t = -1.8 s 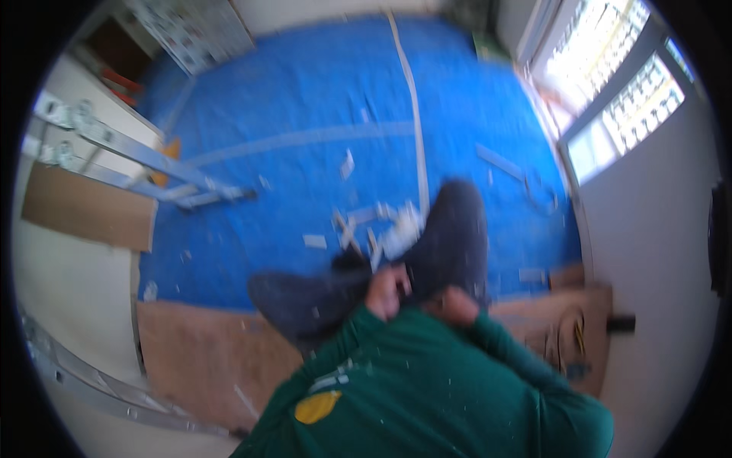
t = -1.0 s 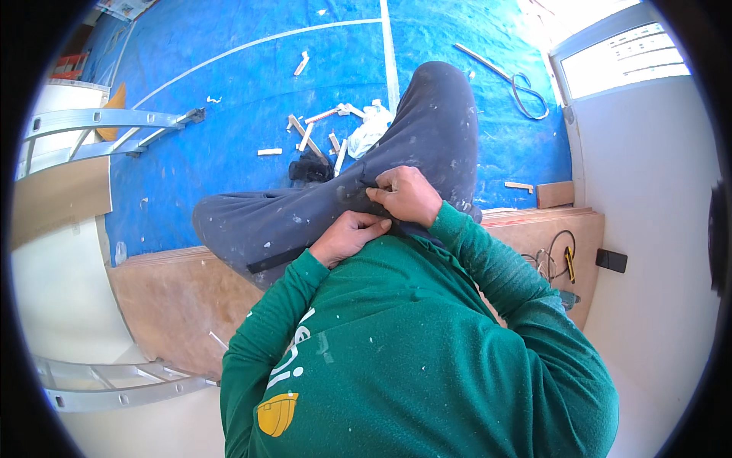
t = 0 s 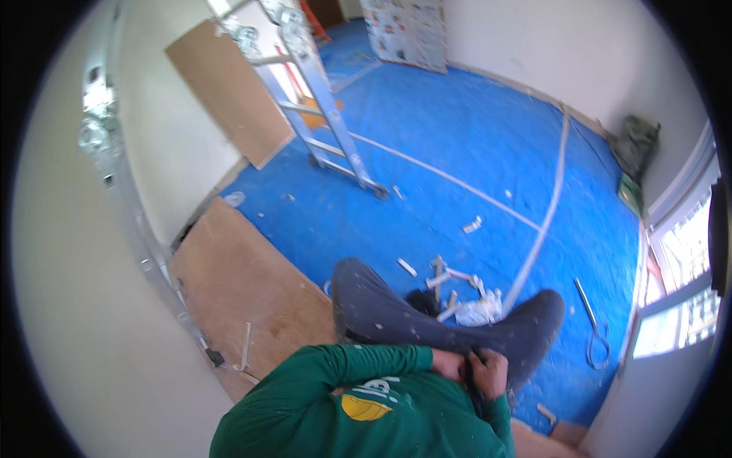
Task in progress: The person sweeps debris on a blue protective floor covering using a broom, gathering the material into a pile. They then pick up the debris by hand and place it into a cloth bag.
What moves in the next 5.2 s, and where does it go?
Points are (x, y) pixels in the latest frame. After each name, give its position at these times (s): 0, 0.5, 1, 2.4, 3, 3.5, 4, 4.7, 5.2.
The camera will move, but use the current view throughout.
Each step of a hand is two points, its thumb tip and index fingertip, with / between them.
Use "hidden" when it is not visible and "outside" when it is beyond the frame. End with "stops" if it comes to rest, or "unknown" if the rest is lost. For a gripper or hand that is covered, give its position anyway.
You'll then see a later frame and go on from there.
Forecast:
left hand: (466, 390)/(457, 389) (474, 381)/(465, 376) (325, 303)/(328, 302) outside outside (348, 443)/(351, 449) (355, 444)/(352, 442) outside (297, 427)/(295, 425)
right hand: (474, 356)/(481, 362) (475, 339)/(481, 340) (498, 305)/(499, 303) (546, 267)/(539, 269) (520, 265)/(521, 267) (517, 264)/(520, 267) (518, 262)/(522, 265) (521, 261)/(524, 265) (530, 265)/(535, 268)

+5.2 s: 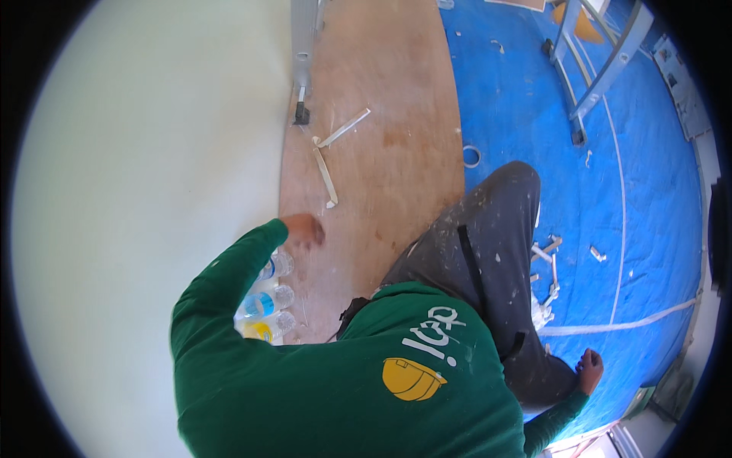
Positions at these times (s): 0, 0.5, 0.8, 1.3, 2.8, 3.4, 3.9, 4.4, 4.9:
taped wood strip: (345, 127) (357, 94) (313, 87) (313, 87) (313, 87) (446, 147) (497, 180) (519, 191) (519, 191)
taped wood strip: (325, 175) (354, 129) (366, 105) (394, 101) (394, 101) (459, 137) (457, 143) (504, 182) (504, 182)
left hand: (322, 248)/(320, 240) (351, 144)/(343, 134) (364, 120)/(359, 112) (286, 80)/(289, 81) (342, 141)/(335, 134) (452, 169)/(447, 149) (453, 180)/(450, 155) (636, 250)/(631, 224) unknown
right hand: (589, 349)/(586, 352) (590, 354)/(589, 354) (595, 341)/(595, 343) (587, 288)/(590, 289) (552, 311)/(558, 309) (584, 362)/(595, 363) (601, 369)/(601, 359) (571, 406)/(572, 397) (629, 417)/(623, 416)

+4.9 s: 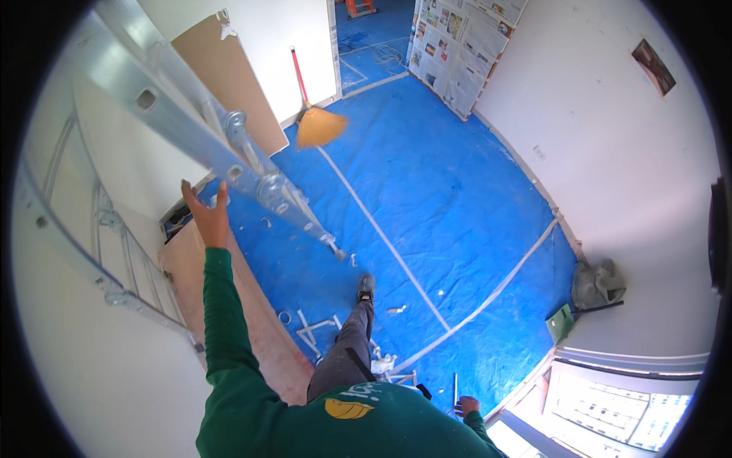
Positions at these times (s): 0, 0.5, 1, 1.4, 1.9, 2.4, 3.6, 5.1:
aluminium folding ladder: (172, 120) (172, 120) (156, 167) (151, 156) (216, 95) (416, 53) (633, 119) (378, 234)
left hand: (221, 186)/(188, 183) (188, 180)/(165, 180) (61, 257)/(55, 266) (70, 252)/(64, 250) (61, 245)/(54, 231) (119, 83)/(159, 97) (539, 41)/(538, 50) (333, 183)/(326, 190)
right hand: (459, 397)/(456, 397) (408, 231)/(408, 237) (206, 158)/(216, 138) (212, 161)/(224, 162) (285, 140)/(290, 137) (465, 137)/(464, 133) (606, 174)/(603, 173) (468, 148)/(468, 150)

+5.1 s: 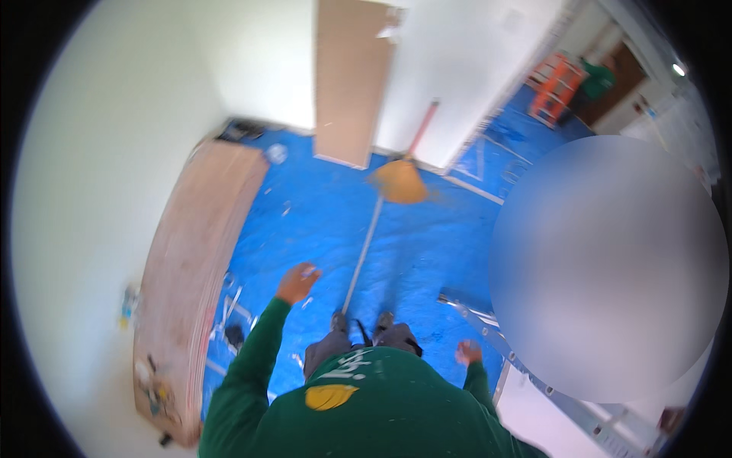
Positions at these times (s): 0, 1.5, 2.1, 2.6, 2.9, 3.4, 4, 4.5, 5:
straw broom with red handle: (406, 163) (404, 169) (263, 191) (224, 221) (220, 202) (217, 220) (215, 224) (224, 226) (230, 214)
short wood strip: hidden (235, 129) (235, 129) (235, 129) (235, 129) (237, 130) (237, 127) (232, 140) (228, 155)
long taped wood strip: hidden (193, 152) (193, 152) (193, 152) (193, 152) (193, 152) (193, 152) (193, 152) (203, 164)
left hand: (320, 274)/(314, 270) (321, 217)/(315, 224) (249, 120)/(249, 121) (172, 165)/(181, 164) (180, 145)/(188, 144) (203, 160)/(206, 163) (207, 164)/(209, 167) (210, 166)/(212, 169) (207, 161)/(212, 161)
right hand: (460, 342)/(459, 342) (419, 123)/(421, 126) (283, 76)/(277, 69) (279, 97)/(280, 100) (252, 115)/(253, 117) (241, 134)/(241, 135) (238, 128)/(238, 129) (205, 141)/(202, 142) (209, 156)/(205, 159)

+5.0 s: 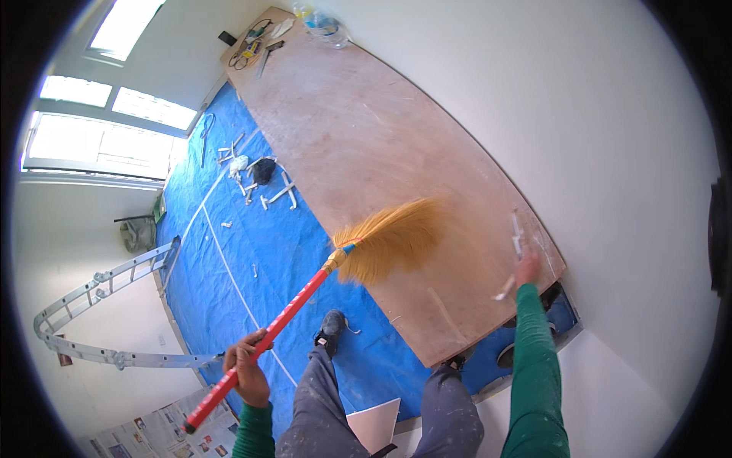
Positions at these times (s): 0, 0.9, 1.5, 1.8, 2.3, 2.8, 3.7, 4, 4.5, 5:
straw broom with red handle: (336, 260) (249, 325) (595, 315) (403, 366) (539, 367) (377, 329) (502, 210) (294, 320) (149, 209) (340, 189)
short wood strip: (507, 286) (345, 284) (345, 284) (345, 284) (345, 284) (345, 284) (345, 284) (345, 284) (345, 284) hidden
long taped wood strip: (517, 232) (427, 297) (375, 327) (375, 327) (375, 327) (375, 327) (375, 327) (375, 327) (375, 327) hidden
left hand: (238, 349)/(253, 351) (407, 441)/(420, 437) outside/(475, 456) (312, 429)/(316, 417) (279, 436)/(281, 430) (301, 456)/(305, 450) outside/(297, 457) outside (260, 448)/(263, 442) (224, 427)/(229, 426)
right hand: (517, 258)/(519, 245) outside (584, 446)/(608, 419) outside/(459, 448) outside/(541, 440) outside (527, 361)/(535, 342) (361, 397)/(359, 361) (242, 388)/(227, 337) (378, 294)/(392, 264)

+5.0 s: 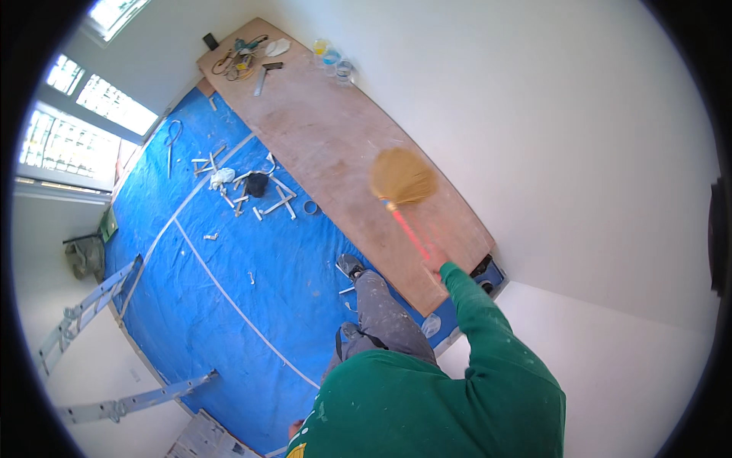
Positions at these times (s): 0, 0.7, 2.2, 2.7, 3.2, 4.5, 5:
straw broom with red handle: (392, 206) (364, 167) (295, 54) (287, 85) (264, 161) (396, 148) (291, 218)
left hand: (301, 418)/(303, 416) (262, 383)/(265, 381) (311, 399)/(311, 397) (296, 372)/(302, 370) (283, 357)/(287, 354) (264, 328)/(270, 326) (244, 332)/(250, 329)
right hand: (425, 261)/(427, 245) (405, 216)/(408, 203) (313, 76)/(317, 71) (356, 118)/(355, 109) (316, 195)/(312, 184) (416, 217)/(420, 205) (351, 285)/(354, 271)

